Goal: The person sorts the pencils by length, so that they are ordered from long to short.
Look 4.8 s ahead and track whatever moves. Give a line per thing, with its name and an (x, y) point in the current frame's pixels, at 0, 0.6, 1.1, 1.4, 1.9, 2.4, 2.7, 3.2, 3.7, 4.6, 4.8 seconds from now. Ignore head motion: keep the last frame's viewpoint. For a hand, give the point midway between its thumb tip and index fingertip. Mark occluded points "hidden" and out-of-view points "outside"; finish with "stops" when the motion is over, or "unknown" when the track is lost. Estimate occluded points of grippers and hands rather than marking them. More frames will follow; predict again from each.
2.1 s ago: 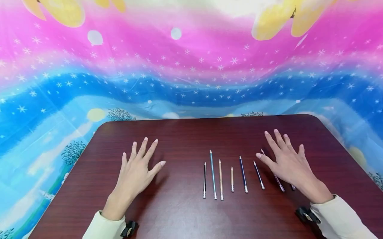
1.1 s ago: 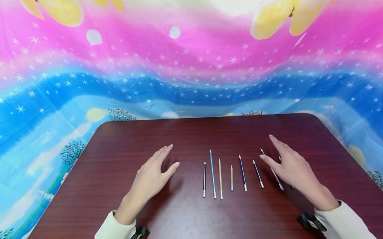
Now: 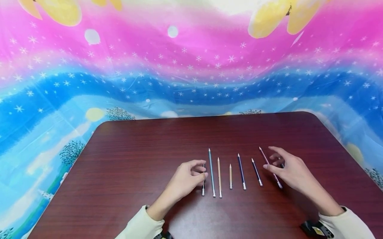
left hand: (209, 169) (211, 170) (212, 171) (212, 171) (214, 168) (215, 168) (218, 171) (218, 174) (216, 172) (217, 175) (216, 175)
right hand: (268, 157) (272, 161) (273, 163) (272, 164) (271, 165) (271, 166) stops

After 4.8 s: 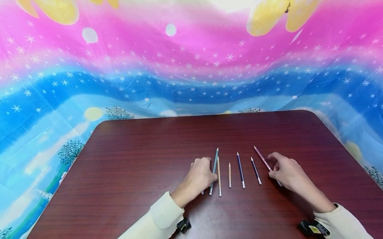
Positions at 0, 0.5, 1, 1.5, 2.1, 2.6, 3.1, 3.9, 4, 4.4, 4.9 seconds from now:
light blue pencil: (214, 171) (212, 169) (212, 166) (208, 162) (205, 155) (203, 152) (198, 150) (163, 145) (158, 145) (145, 144) (138, 146)
pink pencil: (268, 166) (268, 164) (266, 161) (254, 158) (231, 154) (220, 154) (213, 152) (206, 152) stops
left hand: (215, 174) (212, 168) (213, 169) (211, 164) (206, 157) (205, 153) (200, 152) (164, 145) (160, 144) (146, 143) (139, 145)
right hand: (272, 167) (272, 168) (270, 167) (257, 164) (234, 159) (223, 159) (215, 157) (209, 157) stops

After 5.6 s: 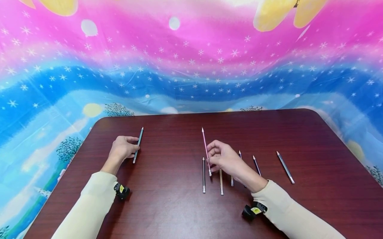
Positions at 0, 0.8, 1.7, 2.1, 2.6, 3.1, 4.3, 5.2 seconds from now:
pink pencil: (206, 151) (203, 151) (168, 143) (157, 139) (149, 142) (146, 142) (143, 143) (142, 142)
right hand: (210, 156) (207, 156) (173, 147) (162, 144) (153, 146) (150, 148) stops

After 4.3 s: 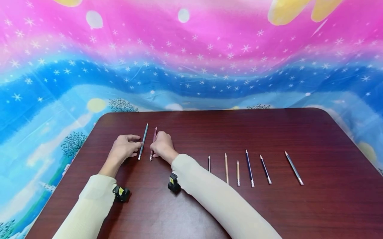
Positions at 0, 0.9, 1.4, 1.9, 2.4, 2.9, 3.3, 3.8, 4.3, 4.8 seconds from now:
left hand: (143, 141) (142, 141) (142, 141) (143, 140) (145, 138) (154, 137) (167, 140) (182, 148) (197, 156) (214, 164)
right hand: (155, 146) (153, 146) (153, 146) (162, 137) (180, 129) (209, 128) (231, 133) (248, 141) (254, 149) (255, 159)

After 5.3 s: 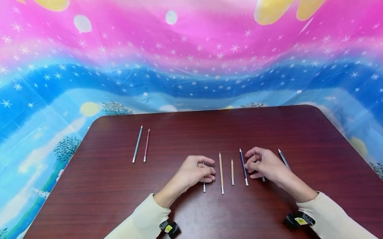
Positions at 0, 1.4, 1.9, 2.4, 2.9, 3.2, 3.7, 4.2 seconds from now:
left hand: (217, 168) (226, 166) (224, 165) (227, 165) (225, 165) stops

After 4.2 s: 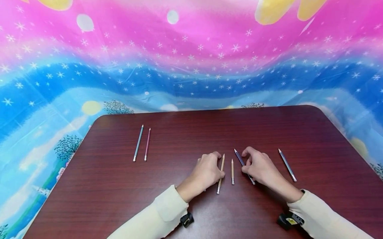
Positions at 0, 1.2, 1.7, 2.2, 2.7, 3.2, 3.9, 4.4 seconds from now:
long tan wooden pencil: (221, 174) (221, 173) (220, 172) (218, 166) (214, 159) (212, 156) stops
long dark blue pencil: (244, 167) (245, 167) (245, 165) (244, 163) (237, 158) (228, 154) (223, 155) (221, 155)
left hand: (224, 166) (224, 167) (223, 168) (221, 164) (217, 158) (216, 154) stops
right hand: (245, 163) (245, 164) (246, 166) (245, 164) (239, 159) (230, 153) (225, 154) (223, 154)

